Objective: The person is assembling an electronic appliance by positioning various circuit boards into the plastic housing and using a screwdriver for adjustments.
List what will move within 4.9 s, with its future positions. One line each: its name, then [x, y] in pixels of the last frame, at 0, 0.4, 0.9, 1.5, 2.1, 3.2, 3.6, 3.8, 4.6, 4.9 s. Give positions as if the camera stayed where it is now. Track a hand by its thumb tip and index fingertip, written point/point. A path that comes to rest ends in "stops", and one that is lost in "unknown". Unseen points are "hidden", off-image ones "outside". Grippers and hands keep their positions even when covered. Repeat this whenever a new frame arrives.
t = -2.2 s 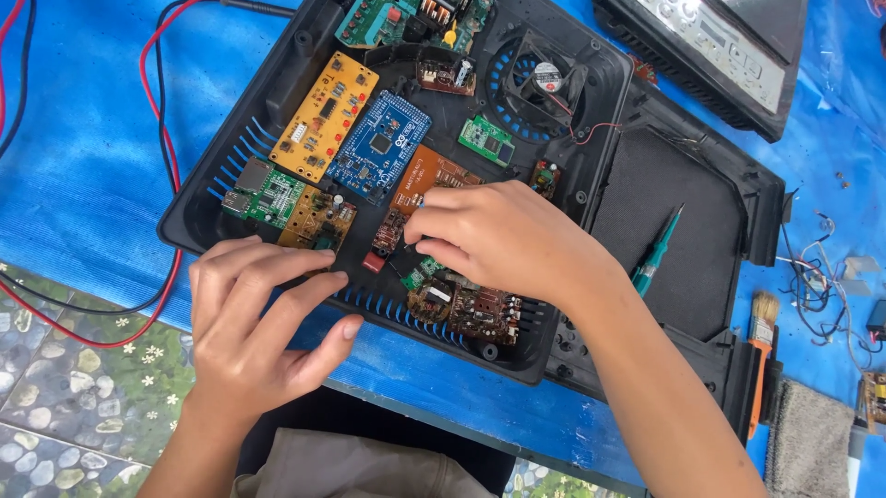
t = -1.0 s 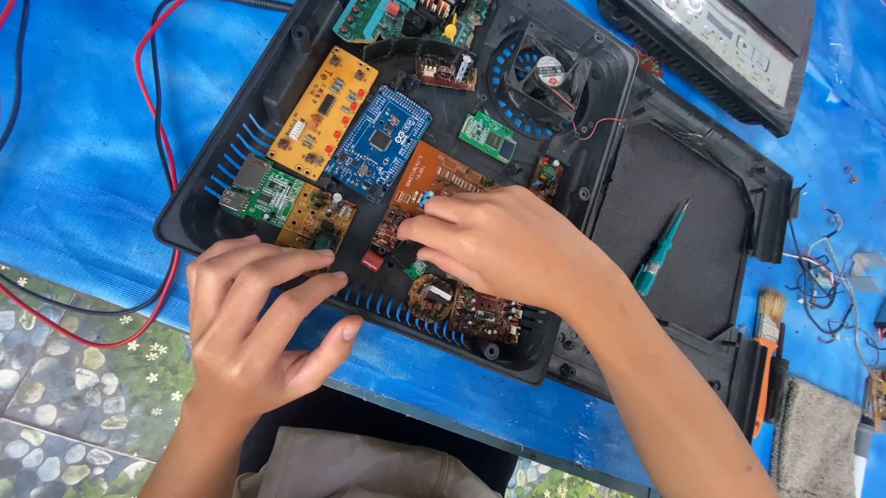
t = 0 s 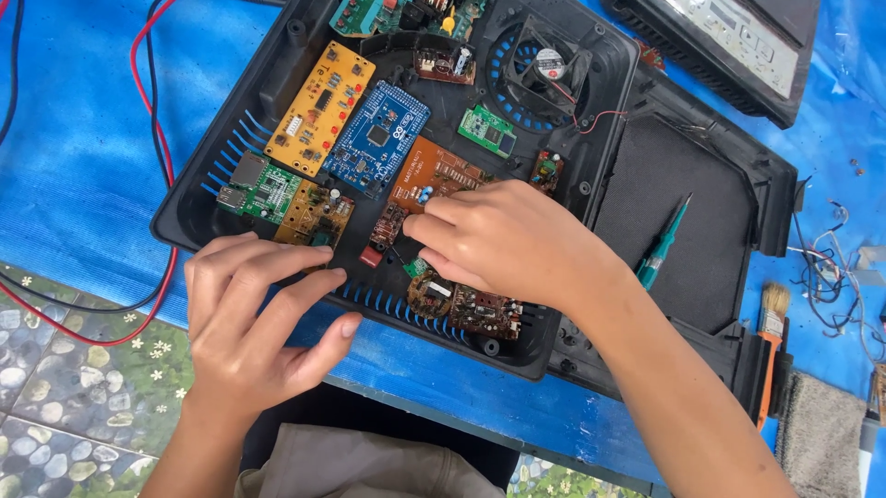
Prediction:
small green circuit board with black connector: [414, 260] [421, 259] [439, 229] [419, 240] [417, 244] [410, 244] [409, 243] [409, 241] [402, 250] [403, 249]
right hand: [425, 256]/[425, 236] [436, 257]/[438, 237] [453, 244]/[404, 188] [422, 246]/[448, 224] [421, 244]/[438, 219] [421, 263]/[428, 217] [419, 263]/[428, 215] [419, 263]/[425, 212] [412, 272]/[419, 218] [412, 270]/[422, 217]

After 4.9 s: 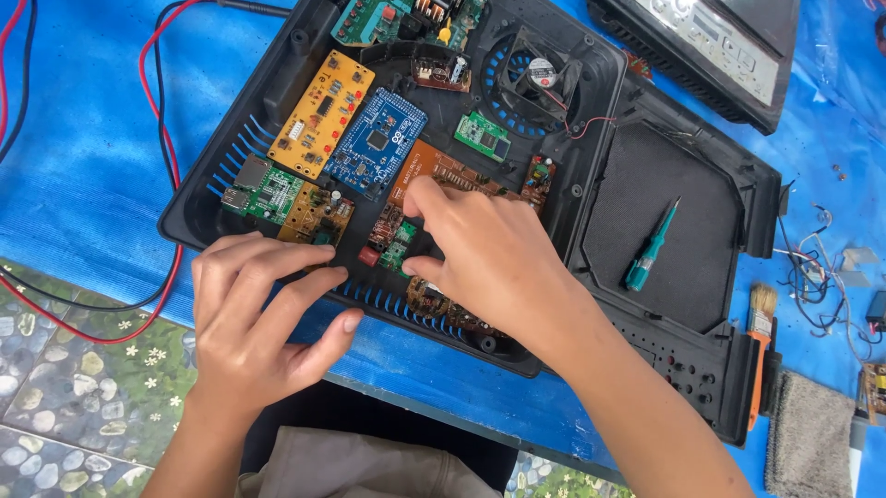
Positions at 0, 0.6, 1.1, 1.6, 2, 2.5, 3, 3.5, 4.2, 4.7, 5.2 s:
left hand: [356, 310]/[341, 279] [357, 310]/[341, 279] [357, 310]/[341, 279] [354, 311]/[339, 279] [353, 312]/[338, 281] [353, 312]/[338, 281] [353, 312]/[338, 281] [353, 312]/[338, 280] [351, 312]/[336, 281] [330, 328]/[308, 323] [471, 490]/[501, 459]
right hand: [409, 269]/[419, 218] [411, 270]/[416, 213] [393, 224]/[399, 209] [403, 211]/[408, 211] [412, 267]/[426, 234] [411, 264]/[437, 234] [410, 264]/[437, 235] [410, 261]/[433, 228] [452, 224]/[464, 206] outside/[843, 346] [666, 262]/[694, 302]

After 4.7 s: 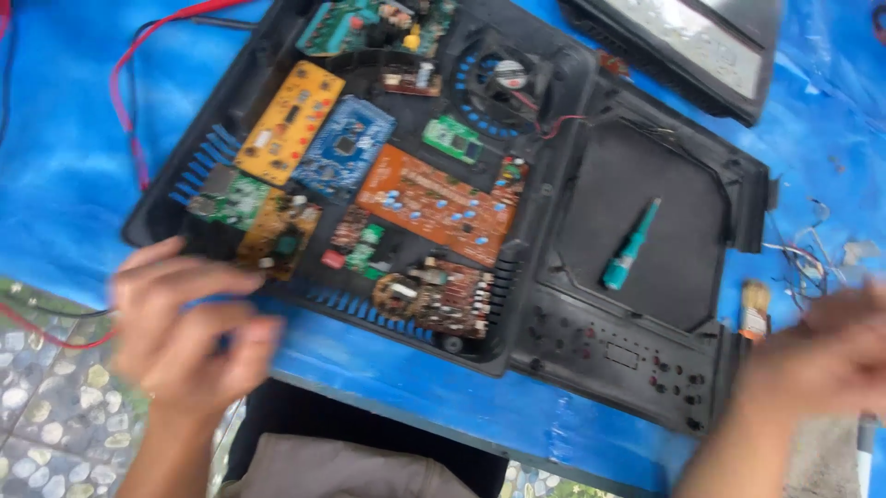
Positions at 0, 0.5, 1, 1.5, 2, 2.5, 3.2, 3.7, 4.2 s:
teal screwdriver: [633, 245] [633, 245] [635, 236] [759, 255] [682, 236] [661, 218] [665, 218] [661, 218] [634, 228]
left hand: [268, 324]/[253, 320] [407, 486]/[432, 452] outside/[671, 485] outside/[754, 497] [694, 484]/[693, 484] [615, 115]/[611, 117] [588, 61]/[593, 67] [609, 56]/[612, 83] outside
right hand: outside/[823, 337] [636, 255]/[668, 296] [640, 263]/[658, 297] [792, 263]/[798, 247] [707, 260]/[717, 241] [678, 260]/[691, 244] [684, 257]/[693, 239] [675, 259]/[686, 244] [640, 273]/[652, 250]

